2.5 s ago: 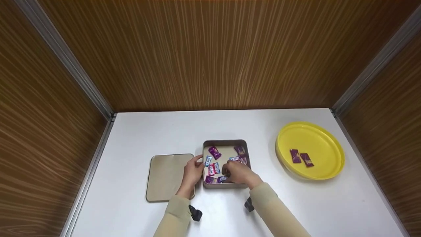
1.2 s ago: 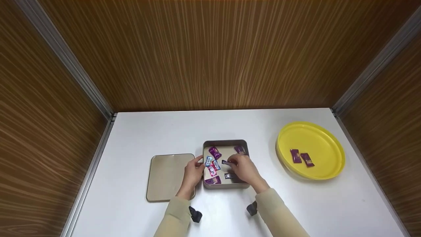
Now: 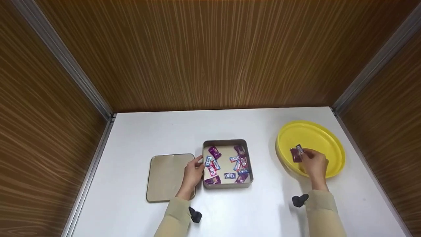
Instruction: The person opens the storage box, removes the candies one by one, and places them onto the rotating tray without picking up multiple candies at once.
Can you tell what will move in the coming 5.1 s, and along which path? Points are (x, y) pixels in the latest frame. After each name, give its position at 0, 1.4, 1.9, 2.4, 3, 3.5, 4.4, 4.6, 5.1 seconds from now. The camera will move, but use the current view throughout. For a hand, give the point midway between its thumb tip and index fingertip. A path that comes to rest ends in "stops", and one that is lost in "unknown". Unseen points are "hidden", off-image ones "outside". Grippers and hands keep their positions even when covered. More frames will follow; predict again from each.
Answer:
dark blue candy with white label: (300, 149) (313, 149) stops
dark blue candy with white label: (230, 176) (230, 176) (230, 176) (230, 176) (227, 175) (228, 175) (228, 174) (228, 172) (236, 162)
right hand: (306, 150) (282, 149) (245, 159) (227, 171) (228, 175) (230, 172) (229, 172) (229, 168) (238, 161)

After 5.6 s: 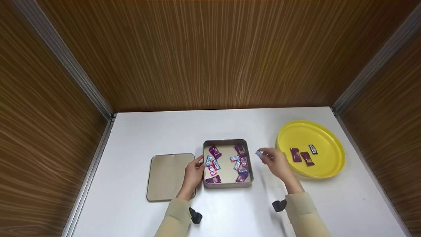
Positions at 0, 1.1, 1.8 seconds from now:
dark blue candy with white label: (260, 155) (286, 142) (286, 142)
right hand: (264, 152) (294, 146) (270, 145)

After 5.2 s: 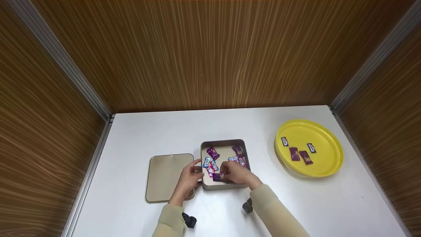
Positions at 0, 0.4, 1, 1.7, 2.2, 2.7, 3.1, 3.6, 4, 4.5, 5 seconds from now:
purple wrapped candy: (219, 177) (224, 176) (232, 172) (258, 161) (287, 153) (302, 155) (304, 153) (303, 148) stops
right hand: (225, 174) (230, 172) (237, 169) (263, 159) (295, 152) (311, 154) (311, 153) (312, 149) (288, 148) (259, 153) (247, 162)

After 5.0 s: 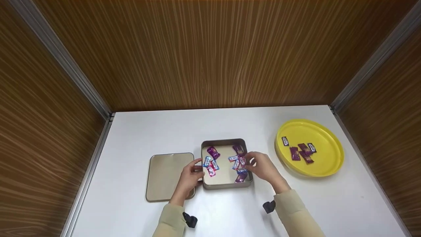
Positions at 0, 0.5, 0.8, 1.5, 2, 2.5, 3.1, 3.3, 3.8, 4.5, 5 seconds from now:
blue candy with white label: (242, 170) hidden hidden hidden hidden hidden (231, 167) (231, 167) (235, 165) (254, 158) (279, 152)
right hand: (248, 162) (237, 164) (232, 166) (229, 170) (229, 169) (230, 169) (230, 165) (231, 165) (235, 164) (254, 156) (280, 150)

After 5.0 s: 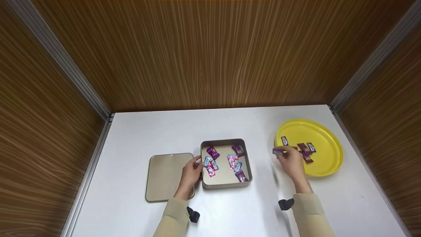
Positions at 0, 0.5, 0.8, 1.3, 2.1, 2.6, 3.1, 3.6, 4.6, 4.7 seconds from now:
blue candy with white label: (278, 152) (292, 152) (291, 153) (290, 153) (287, 153) stops
right hand: (279, 150) (293, 150) (294, 150) (293, 150) (278, 148) (252, 156) (230, 166) (230, 166) (235, 166) (235, 167)

